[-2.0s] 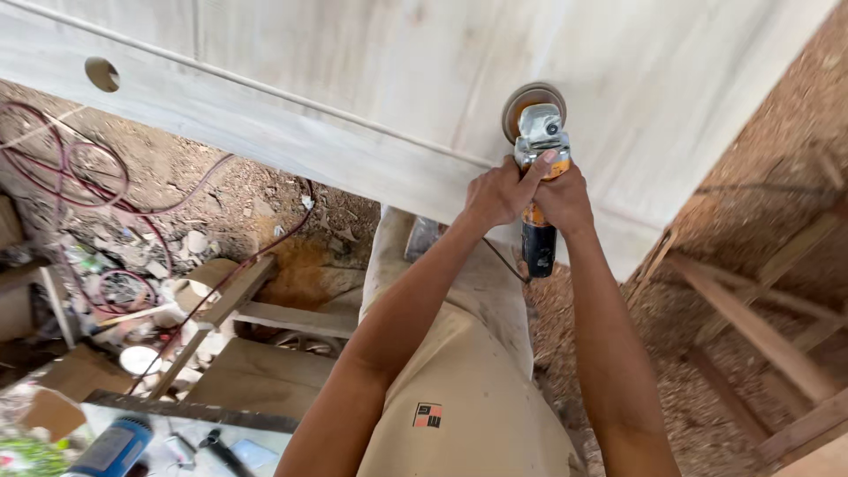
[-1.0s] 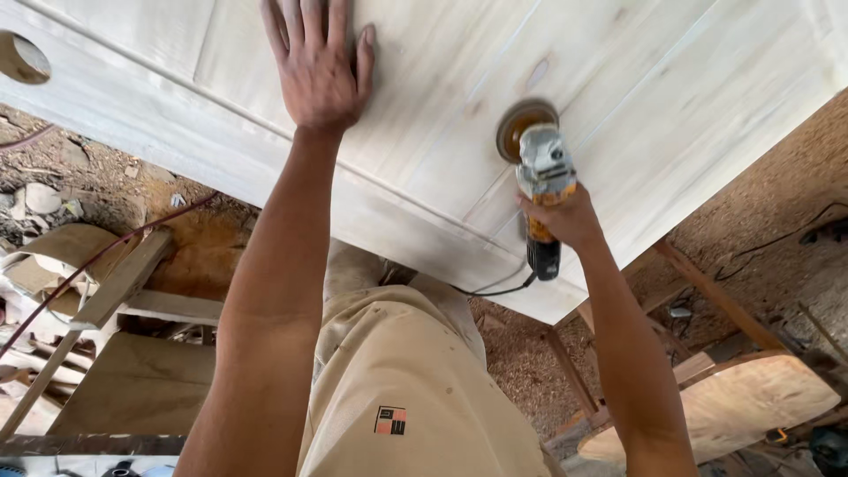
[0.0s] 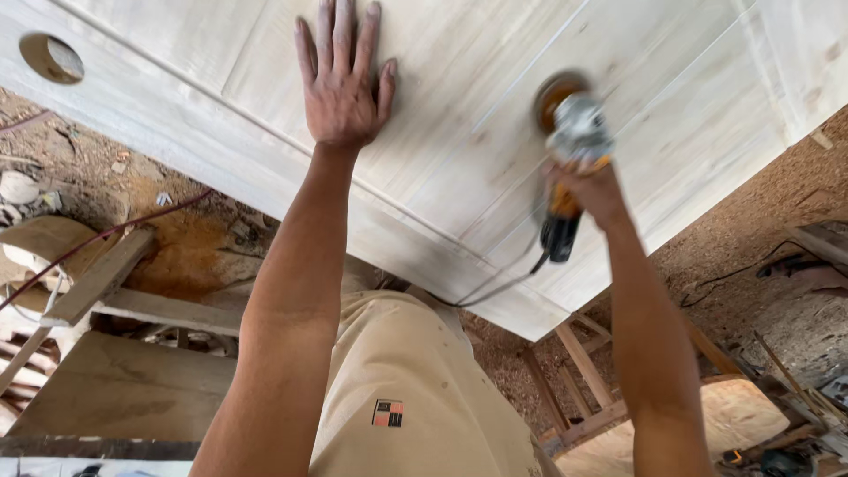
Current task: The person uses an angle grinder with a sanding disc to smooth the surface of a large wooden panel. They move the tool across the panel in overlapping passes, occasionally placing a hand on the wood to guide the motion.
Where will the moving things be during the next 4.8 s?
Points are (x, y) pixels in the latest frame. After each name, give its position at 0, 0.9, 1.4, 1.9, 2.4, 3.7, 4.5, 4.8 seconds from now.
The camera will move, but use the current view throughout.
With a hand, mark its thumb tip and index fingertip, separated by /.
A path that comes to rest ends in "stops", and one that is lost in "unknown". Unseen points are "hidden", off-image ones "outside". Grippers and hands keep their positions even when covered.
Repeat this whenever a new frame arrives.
orange and black corded angle grinder: (572, 162) (581, 153) (550, 158) (512, 167) (525, 172) (595, 54) (444, 118) (515, 40)
left hand: (389, 56)/(371, 0) (388, 58)/outside (395, 60)/(378, 2) (394, 54)/outside (379, 47)/outside (430, 52)/outside (436, 242)/(442, 199) (471, 183)/(485, 133)
right hand: (549, 164)/(563, 142) (545, 170)/(548, 152) (524, 170)/(534, 147) (499, 178)/(511, 163) (500, 172)/(506, 151) (568, 55)/(572, 43) (426, 154)/(444, 116) (490, 63)/(504, 39)

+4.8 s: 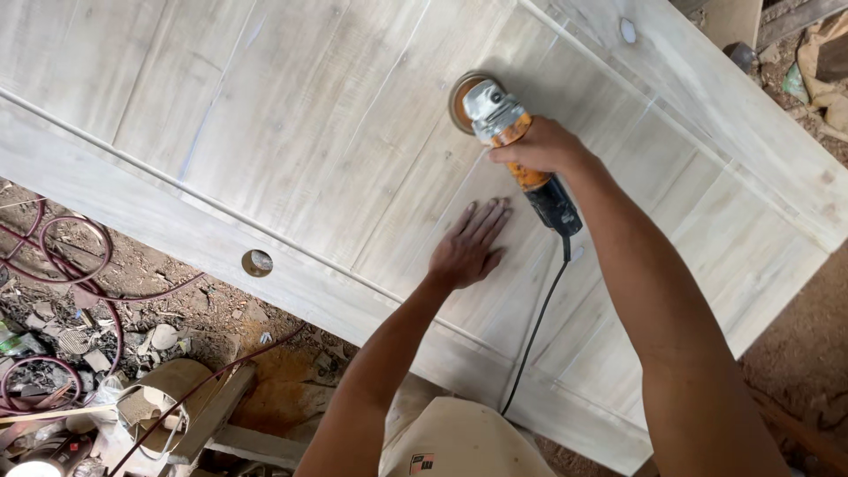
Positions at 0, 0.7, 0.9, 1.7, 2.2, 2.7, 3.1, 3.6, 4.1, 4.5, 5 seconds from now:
orange and black corded angle grinder: (513, 146) (465, 207) (440, 264) (634, 217) (482, 281) (576, 120) (650, 204) (756, 273) (571, 93) (506, 34) (629, 154)
left hand: (505, 259)/(507, 216) (516, 260)/(510, 242) (505, 311)/(501, 299) (517, 274)/(514, 231) (385, 290)/(359, 261) (458, 134)/(433, 88) (456, 81)/(423, 30) (436, 29)/outside (560, 51)/(546, 82) outside/(481, 18) (653, 104)/(601, 130)
right hand: (495, 164)/(507, 147) (452, 229)/(468, 197) (436, 292)/(449, 258) (600, 224)/(610, 198) (469, 306)/(487, 269) (549, 120)/(559, 116) (635, 202)/(641, 201) (757, 245)/(751, 251) (559, 78)/(568, 100) (494, 46)/(485, 52) (621, 176)/(605, 175)

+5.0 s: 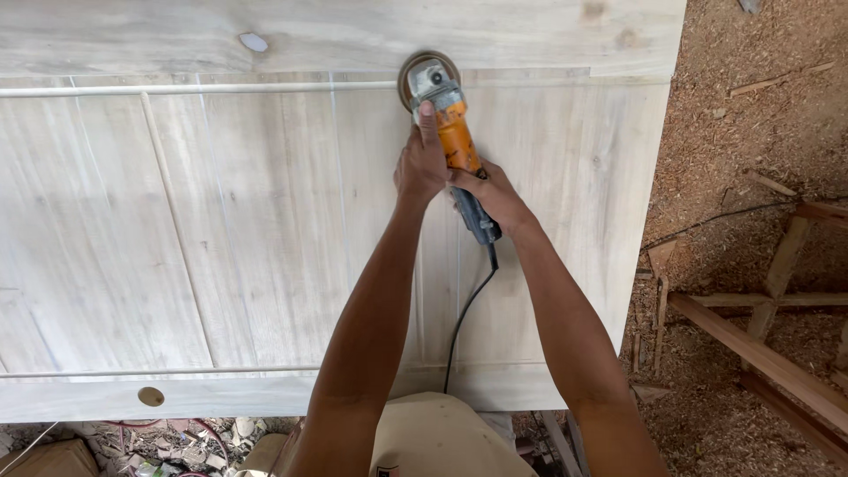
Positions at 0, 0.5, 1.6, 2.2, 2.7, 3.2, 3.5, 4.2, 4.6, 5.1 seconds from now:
orange and black corded angle grinder: (454, 143) (542, 143) (618, 157) (500, 101) (622, 148) (657, 149) (584, 107) (633, 109) (674, 113) (413, 73)
left hand: (423, 103)/(434, 128) (529, 105)/(515, 133) (633, 113)/(599, 156) (494, 36)/(474, 83) (634, 89)/(598, 146) (678, 94)/(631, 156) (598, 39)/(553, 111) (645, 47)/(613, 104) (707, 39)/(658, 99) (385, 17)/(394, 72)
right hand: (451, 175)/(450, 174) (539, 175)/(535, 177) (603, 182)/(583, 195) (491, 131)/(489, 123) (609, 170)/(595, 173) (646, 171)/(619, 179) (569, 129)/(551, 134) (622, 133)/(604, 143) (665, 127)/(630, 138) (408, 114)/(412, 130)

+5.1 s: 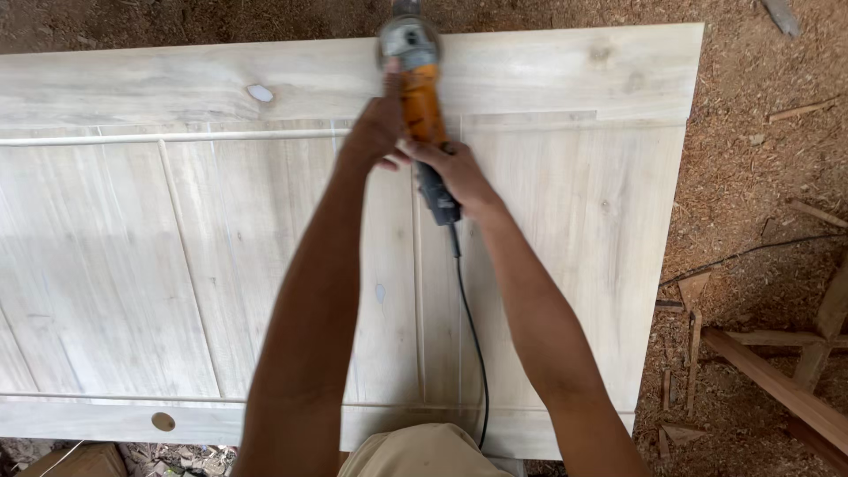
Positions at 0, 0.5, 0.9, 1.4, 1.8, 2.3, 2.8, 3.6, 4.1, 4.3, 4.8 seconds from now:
orange and black corded angle grinder: (421, 114) (586, 138) (702, 174) (650, 151) (577, 123) (637, 199) (606, 357) (556, 427) (573, 424) (626, 428) (547, 423)
left hand: (392, 66)/(411, 113) (581, 76)/(557, 140) (711, 94)/(667, 163) (676, 83)/(623, 141) (600, 46)/(545, 106) (687, 141)/(605, 182) (642, 338)/(581, 340) (573, 429)/(538, 415) (574, 420)/(558, 403) (628, 418)/(598, 411) (534, 427)/(527, 432)
right hand: (411, 151)/(419, 166) (569, 167)/(561, 177) (692, 182)/(672, 189) (627, 176)/(601, 184) (567, 143)/(547, 155) (632, 212)/(601, 211) (583, 365)/(567, 361) (533, 431)/(554, 420) (561, 430)/(599, 404) (619, 426)/(630, 407) (544, 433)/(570, 403)

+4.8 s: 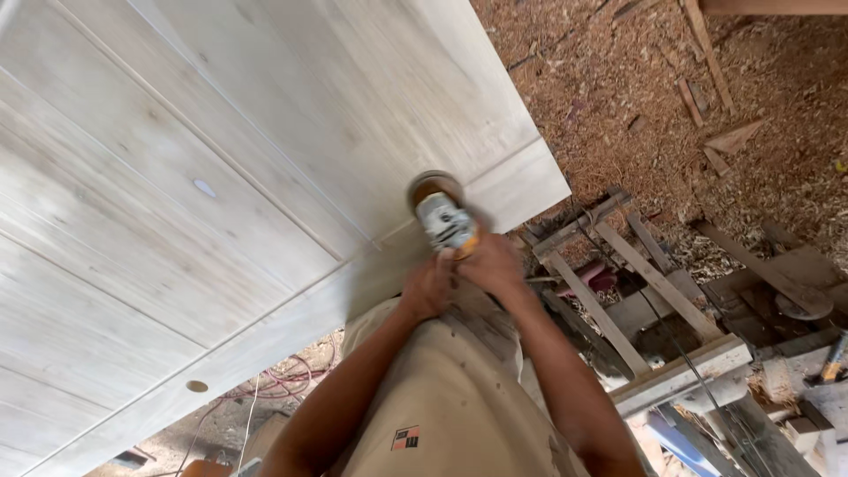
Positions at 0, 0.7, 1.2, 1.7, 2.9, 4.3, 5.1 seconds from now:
orange and black corded angle grinder: (458, 241) (459, 256) (594, 217) (493, 263) (605, 222) (486, 110) (415, 95)
left hand: (447, 253)/(454, 261) (454, 274)/(459, 282) (584, 223)/(570, 232) (495, 279)/(493, 273) (606, 229)/(572, 254) (479, 96)/(498, 142) (390, 106)/(440, 137)
right hand: (449, 253)/(469, 206) (458, 276)/(476, 235) (582, 235)/(580, 223) (489, 281)/(502, 250) (589, 242)/(588, 228) (490, 113)/(491, 100) (429, 122)/(437, 104)

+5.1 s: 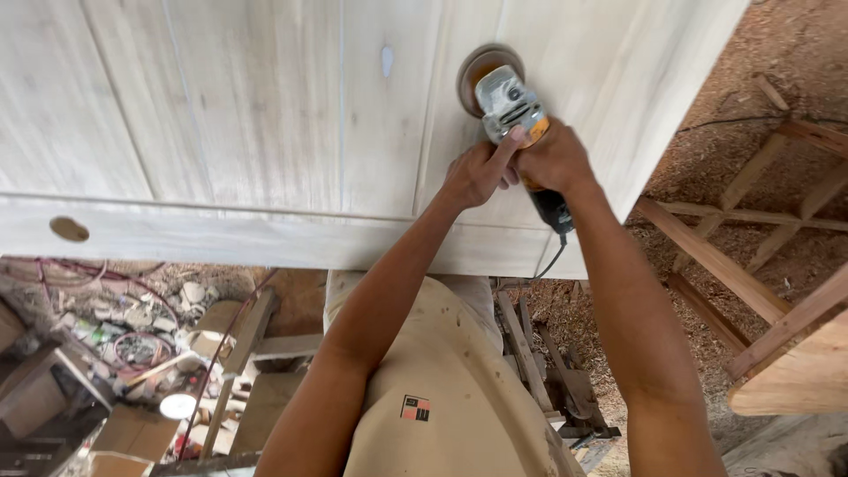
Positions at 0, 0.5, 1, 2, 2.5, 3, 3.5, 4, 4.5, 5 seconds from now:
orange and black corded angle grinder: (521, 136) (560, 54) (515, 31) outside (519, 219) (624, 44) (601, 100) (676, 86) (453, 107) outside
left hand: (514, 137)/(508, 181) (455, 197)/(451, 143) (312, 69)/(267, 21) (294, 64)/(264, 16) (305, 57)/(277, 8) (309, 48)/outside (314, 50)/(286, 1) (332, 57)/(288, 0) (305, 57)/(285, 2) (196, 75)/(161, 38)
right hand: (513, 165)/(520, 153) (526, 89)/(540, 70) (487, 72)/(510, 42) outside (505, 246)/(519, 193) (593, 73)/(625, 37) (579, 120)/(607, 101) (638, 94)/(671, 81) (449, 147)/(460, 86) outside

